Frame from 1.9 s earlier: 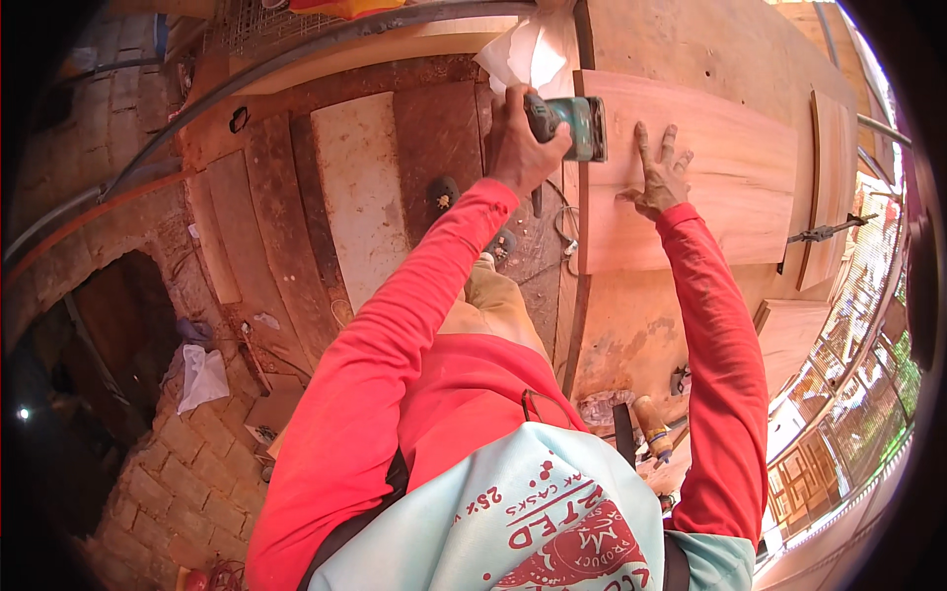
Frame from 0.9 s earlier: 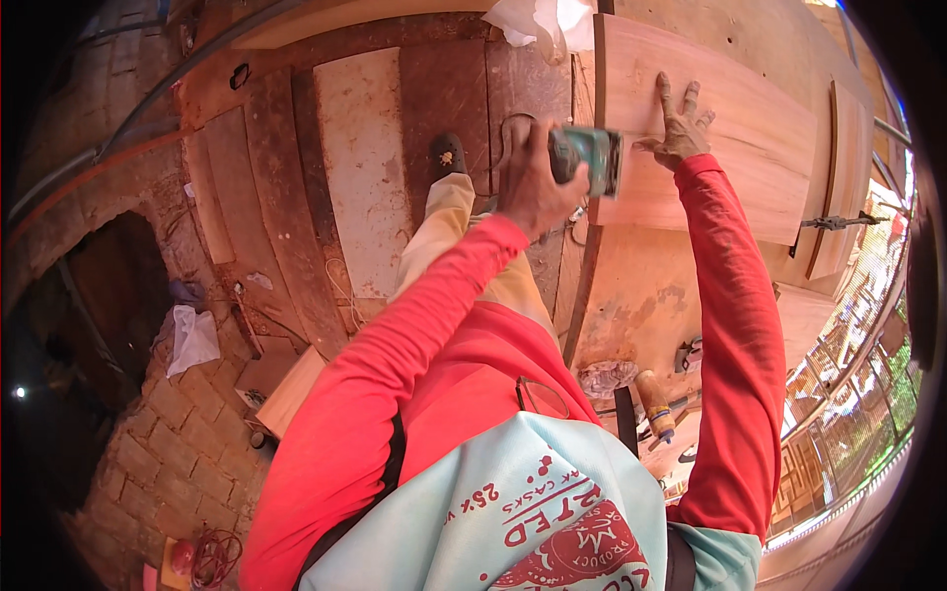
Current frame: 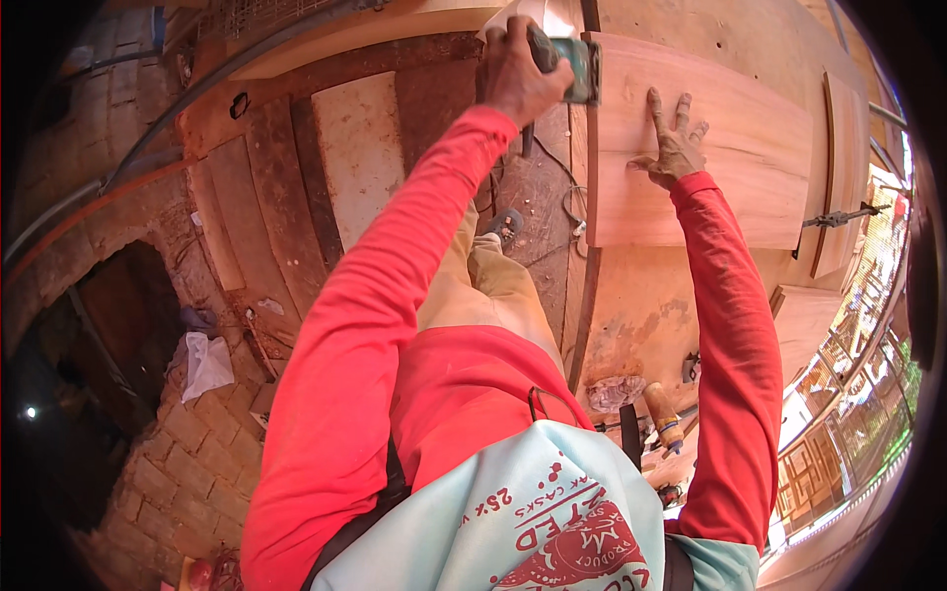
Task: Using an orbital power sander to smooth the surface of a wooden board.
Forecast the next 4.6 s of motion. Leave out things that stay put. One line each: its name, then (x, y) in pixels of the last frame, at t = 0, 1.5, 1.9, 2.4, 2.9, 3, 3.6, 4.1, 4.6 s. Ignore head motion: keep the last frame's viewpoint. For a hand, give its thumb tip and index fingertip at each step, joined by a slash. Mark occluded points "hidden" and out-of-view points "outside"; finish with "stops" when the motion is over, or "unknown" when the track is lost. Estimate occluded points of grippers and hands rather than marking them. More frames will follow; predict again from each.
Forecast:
teal orbital power sander: (570, 68) (489, 146) (517, 4) (625, 58) (625, 60) (618, 54) (647, 61) (646, 67) (628, 51)
wide pinkish wooden board: (703, 146) (705, 151) (706, 155) (706, 155) (706, 155) (706, 155) (702, 153) (671, 150) (623, 151)
left hand: (562, 65)/(532, 27) (487, 154)/(456, 112) (509, 10)/outside (616, 61)/(657, 38) (629, 62)/(661, 35) (622, 55)/(653, 28) (641, 63)/(682, 55) (634, 64)/(679, 63) (612, 43)/(667, 49)
right hand: (635, 162)/(649, 90) (601, 173)/(638, 117) (580, 170)/(644, 140) (552, 237)/(603, 235) (535, 183)/(592, 175) (537, 163)/(595, 144) (575, 201)/(597, 216) (574, 216)/(594, 230) (587, 227)/(604, 238)

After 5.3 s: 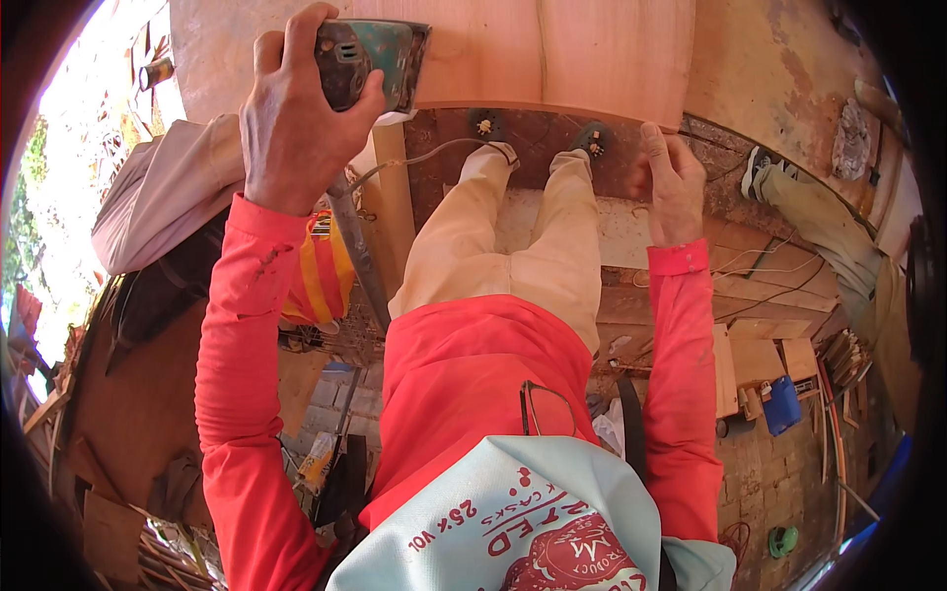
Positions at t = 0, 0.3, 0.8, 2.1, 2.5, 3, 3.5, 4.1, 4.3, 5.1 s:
teal orbital power sander: (370, 64) (372, 2) (427, 14) (408, 22) outside outside outside outside outside hidden
wide pinkish wooden board: (545, 37) outside outside outside outside outside outside outside outside outside
left hand: (375, 72)/(343, 7) (380, 2)/outside (428, 31)/outside (409, 29)/outside outside (416, 15)/outside outside outside unknown
right hand: (645, 130)/(649, 142) (669, 116)/(643, 118) (656, 120)/(638, 124) (563, 91)/(555, 103) (541, 77)/(528, 82) (576, 80)/(561, 85) (567, 98)/(555, 94) (660, 122)/(640, 131) (679, 132)/(668, 146) (633, 144)/(643, 149)

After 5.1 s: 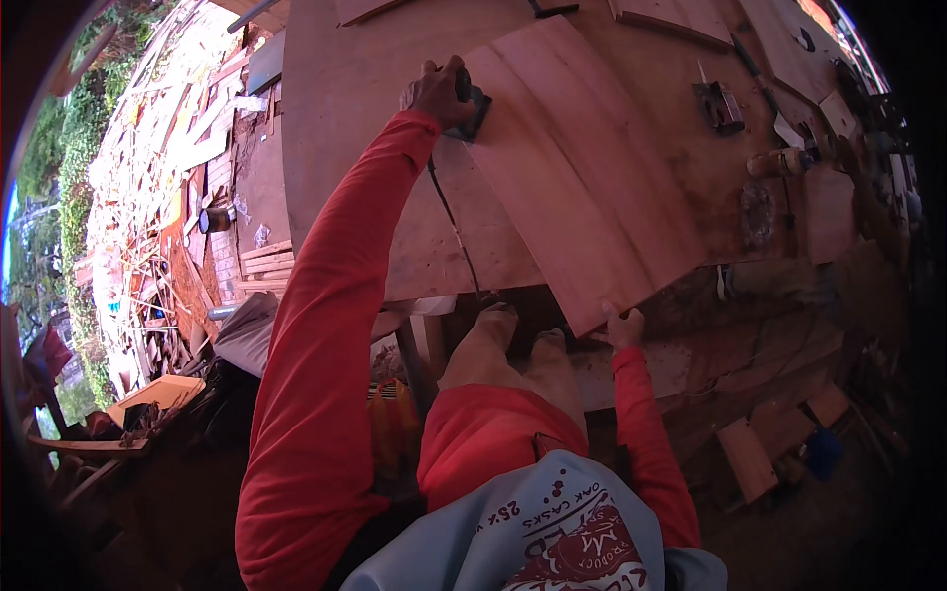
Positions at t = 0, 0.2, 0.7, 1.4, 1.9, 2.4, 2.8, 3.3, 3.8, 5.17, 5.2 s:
teal orbital power sander: (468, 106) (478, 144) (532, 215) (594, 254) (614, 242) (582, 235) (574, 228) (522, 230) (548, 226) (459, 230) (450, 231)
wide pinkish wooden board: (573, 165) (559, 170) (563, 177) (553, 176) (549, 167) (518, 171) (513, 171) (493, 172) (499, 167) (469, 154) (457, 155)
left hand: (468, 103)/(457, 66) (481, 143)/(469, 103) (551, 222)/(524, 187) (505, 294)/(497, 286) (539, 300)/(534, 304) (465, 289)/(466, 301) (484, 274)/(494, 284) (505, 309)/(499, 323) (580, 283)/(587, 296) (440, 287)/(437, 305) (426, 288)/(425, 306)
right hand: (606, 301)/(615, 302) (582, 302)/(590, 304) (580, 283)/(583, 278) (595, 260)/(612, 215) (624, 255)/(622, 207) (597, 244)/(580, 198) (587, 236)/(568, 190) (536, 236)/(511, 193) (568, 231)/(535, 197) (462, 236)/(444, 192) (455, 234)/(438, 190)

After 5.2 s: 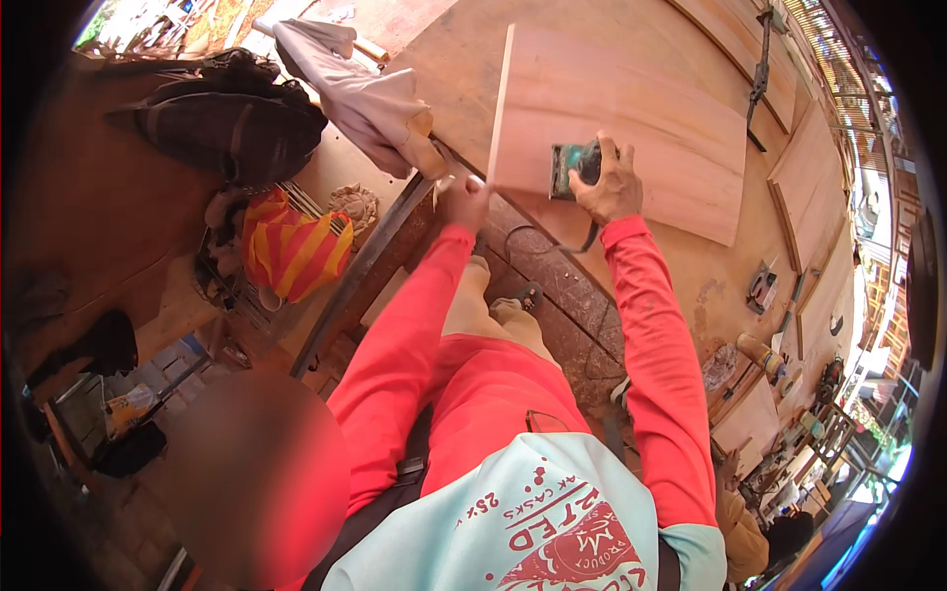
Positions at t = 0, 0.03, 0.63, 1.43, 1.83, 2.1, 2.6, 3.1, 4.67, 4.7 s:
teal orbital power sander: (577, 167) (570, 161) (501, 146) (518, 147) (506, 145) (502, 145) (555, 158) (600, 168) (726, 227) (727, 227)
left hand: (493, 186)/(474, 197) (483, 175)/(465, 186) (420, 269)/(414, 276) (407, 267)/(406, 274) (383, 265)/(383, 270) (371, 274)/(370, 279) (377, 278)/(375, 282) (384, 274)/(381, 278) (442, 252)/(435, 255) (443, 252)/(436, 256)
right hand: (574, 173)/(599, 135) (571, 166)/(597, 129) (498, 146)/(523, 112) (516, 147)/(540, 117) (502, 146)/(533, 120) (498, 146)/(530, 123) (554, 156)/(587, 137) (599, 166)/(632, 146) (731, 225)/(753, 217) (731, 223)/(753, 215)

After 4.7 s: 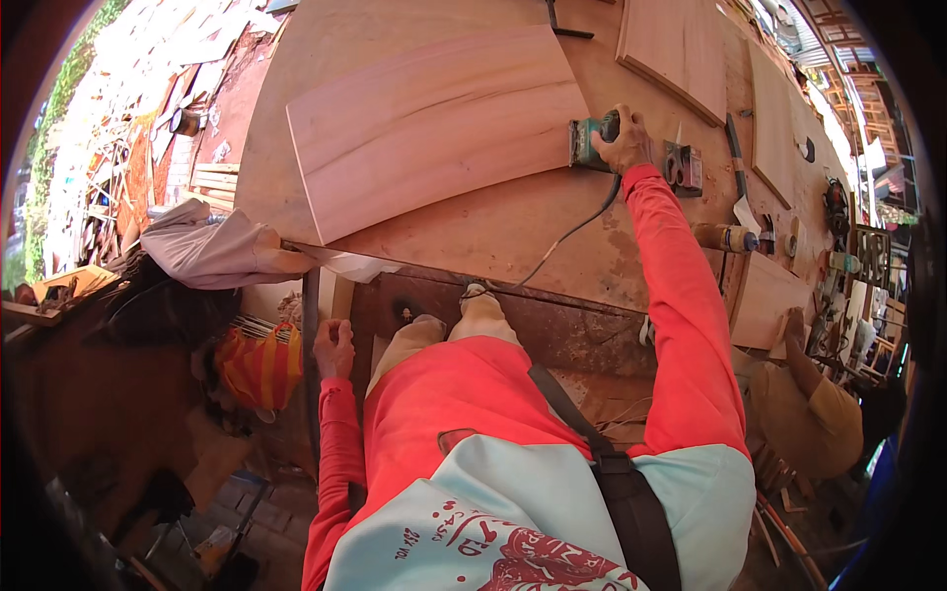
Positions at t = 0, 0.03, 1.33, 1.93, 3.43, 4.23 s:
teal orbital power sander: (593, 139) (593, 138) (537, 150) (580, 107) (514, 121) (401, 164)
left hand: (345, 322)/(344, 327) (345, 322)/(345, 326) (344, 320)/(344, 324) (347, 333)/(347, 339) (361, 287)/(360, 292) (340, 254)/(338, 257)
right hand: (595, 133)/(615, 109) (594, 131)/(614, 107) (541, 146)/(553, 113) (582, 100)/(597, 73) (512, 114)/(529, 87) (397, 168)/(412, 128)

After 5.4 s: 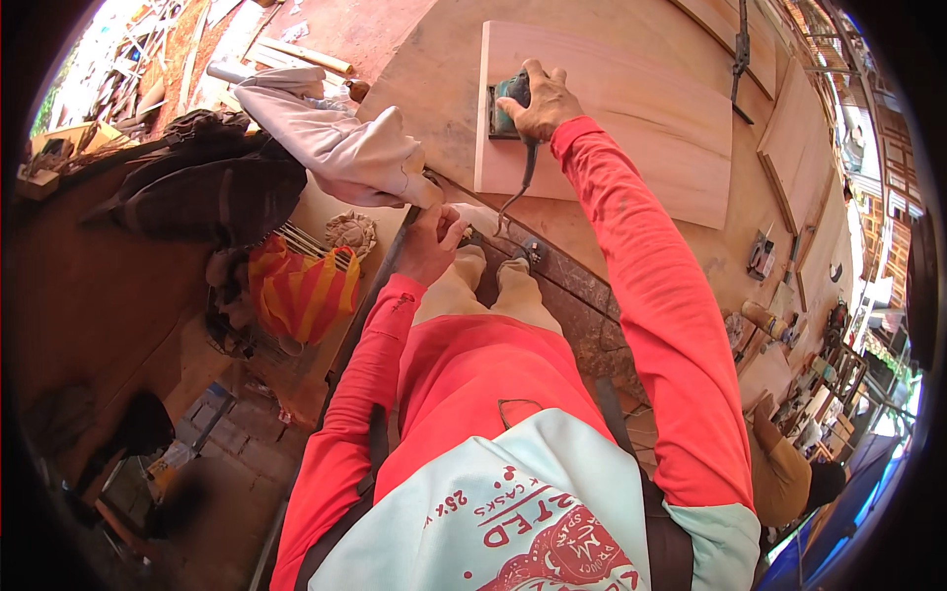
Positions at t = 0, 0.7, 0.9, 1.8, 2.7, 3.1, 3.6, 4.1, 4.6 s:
teal orbital power sander: (509, 105) (587, 117) (618, 132) (695, 148) (688, 113) (646, 95) (585, 81) (514, 67) (500, 38)
left hand: (463, 223)/(457, 222) (466, 215)/(461, 215) (491, 211)/(486, 212) (547, 243)/(539, 241) (524, 245)/(517, 246) (499, 232)/(491, 233) (468, 230)/(463, 230) (437, 242)/(432, 241) (425, 252)/(420, 253)
right hand: (502, 103)/(528, 70) (585, 108)/(614, 88) (619, 123)/(645, 102) (698, 141)/(715, 123) (691, 107)/(706, 87) (647, 89)/(664, 65) (583, 74)/(601, 46) (508, 63)/(527, 31) (491, 28)/(514, 2)

